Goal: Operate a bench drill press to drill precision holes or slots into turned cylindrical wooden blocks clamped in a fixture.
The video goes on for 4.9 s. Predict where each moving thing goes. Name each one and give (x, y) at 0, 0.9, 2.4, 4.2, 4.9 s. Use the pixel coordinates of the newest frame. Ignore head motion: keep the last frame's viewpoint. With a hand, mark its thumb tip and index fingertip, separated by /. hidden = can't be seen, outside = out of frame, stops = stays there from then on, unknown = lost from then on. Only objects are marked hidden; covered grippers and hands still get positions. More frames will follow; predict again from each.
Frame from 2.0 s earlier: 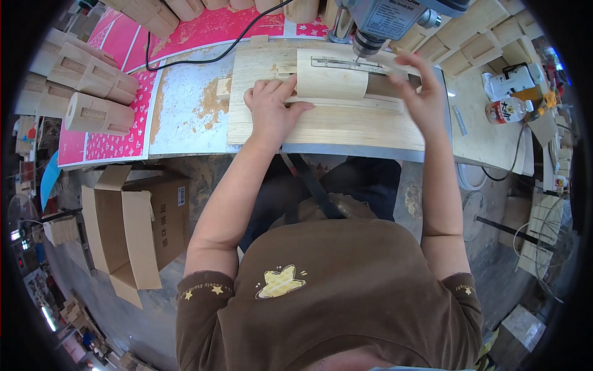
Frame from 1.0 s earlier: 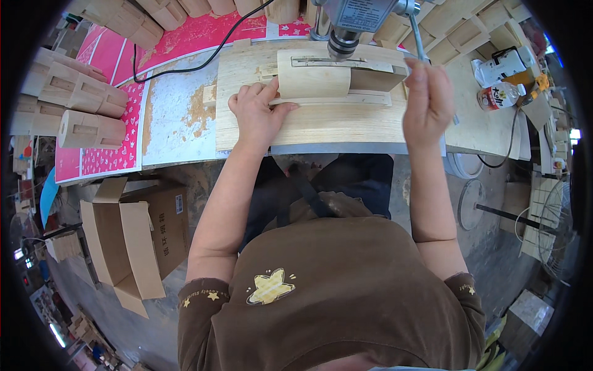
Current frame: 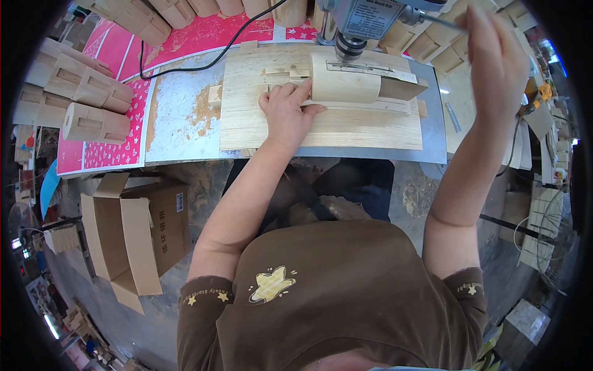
slotted cylindrical wooden block: (346, 80) (346, 80) (257, 122) (321, 79) (322, 79)
wood and metal drilling jig: (393, 84) (392, 84) (351, 113) (371, 82) (371, 81)
drill press metal feed handle: (445, 22) hidden hidden hidden (419, 46)
left hand: (321, 109)/(311, 81) (323, 110)/(312, 82) (217, 103)/(228, 111) (300, 112)/(287, 85) (300, 111)/(288, 84)

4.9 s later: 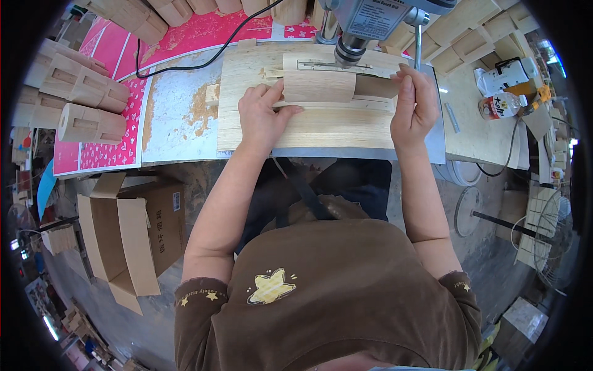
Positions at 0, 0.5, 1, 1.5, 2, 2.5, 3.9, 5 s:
slotted cylindrical wooden block: (320, 79) (345, 81) (340, 82) (339, 81) (348, 79) (207, 98) hidden hidden
wood and metal drilling jig: (369, 81) (394, 85) (388, 85) (388, 84) (396, 84) (363, 115) (355, 125) (362, 113)
drill press metal feed handle: (418, 46) (423, 43) (428, 39) (431, 36) hidden hidden hidden hidden
left hand: (297, 111)/(285, 84) (318, 110)/(308, 83) (316, 111)/(306, 85) (315, 112)/(305, 85) (332, 107)/(317, 82) (193, 123)/(177, 96) unknown

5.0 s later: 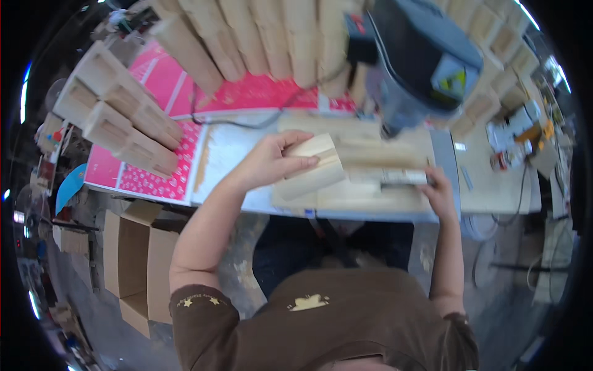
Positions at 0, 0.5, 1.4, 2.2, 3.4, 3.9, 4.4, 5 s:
slotted cylindrical wooden block: (309, 166) (329, 178) (363, 149) (356, 148) (381, 154) (378, 149) (381, 152) (380, 147)
wood and metal drilling jig: (394, 181) (395, 175) (401, 152) (399, 152) (421, 158) (417, 153) stops
drill press metal feed handle: hidden hidden hidden hidden hidden (443, 123) (460, 119) hidden
left hand: (311, 150)/(308, 128) (343, 168)/(340, 155) (352, 181)/(336, 146) (341, 176)/(334, 148) (358, 176)/(353, 153) (357, 176)/(349, 155) (362, 177)/(356, 148) (365, 170)/(357, 148)
right hand: (417, 189)/(417, 173) (416, 176)/(415, 163) (412, 156)/(416, 141) (461, 26)/(448, 31) (470, 38)/(465, 43) (445, 151)/(440, 144) (471, 116)/(465, 119) (427, 141)/(427, 126)

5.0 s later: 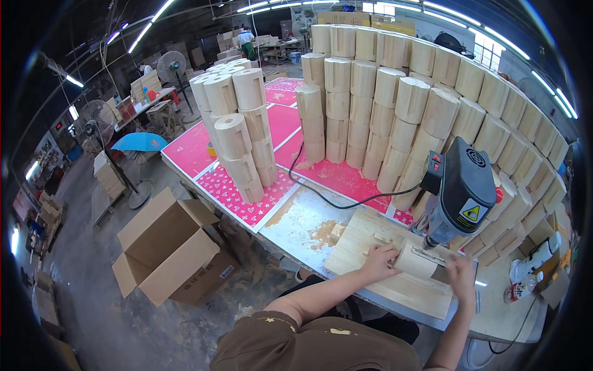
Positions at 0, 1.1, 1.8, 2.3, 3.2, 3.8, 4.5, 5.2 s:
slotted cylindrical wooden block: (417, 259) (377, 267) (403, 257) (401, 256) (405, 258) (415, 262) (419, 264) (395, 262)
wood and metal drilling jig: (442, 272) (421, 285) (429, 268) (430, 268) (432, 270) (443, 273) (446, 274) (427, 275)
drill press metal feed handle: hidden hidden hidden hidden (475, 250) (484, 235) (487, 238) hidden
left hand: (398, 273)/(399, 254) (373, 250)/(359, 260) (382, 273)/(384, 247) (382, 272)/(383, 248) (385, 272)/(386, 248) (394, 277)/(395, 252) (396, 279)/(399, 254) (375, 271)/(379, 257)
right hand: (454, 262)/(458, 251) (433, 290)/(441, 279) (431, 272)/(438, 257) (502, 183)/(492, 187) (479, 259)/(475, 258) (496, 229)/(490, 226) (496, 228)/(494, 228) (439, 281)/(443, 271)

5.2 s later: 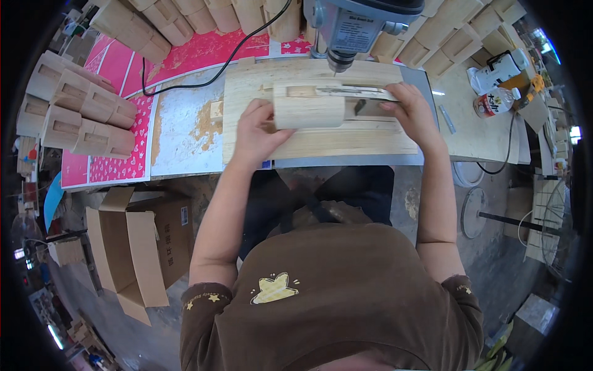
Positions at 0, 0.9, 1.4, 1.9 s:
slotted cylindrical wooden block: (309, 105) (285, 122) (318, 118) (330, 90)
wood and metal drilling jig: (365, 103) (363, 118) (364, 115) (373, 90)
left hand: (291, 128)/(285, 109) (269, 106)/(263, 125) (306, 118)/(292, 121) (313, 131)/(297, 94)
right hand: (385, 105)/(385, 92) (384, 119)/(385, 103) (376, 116)/(376, 99) (377, 95)/(378, 77)

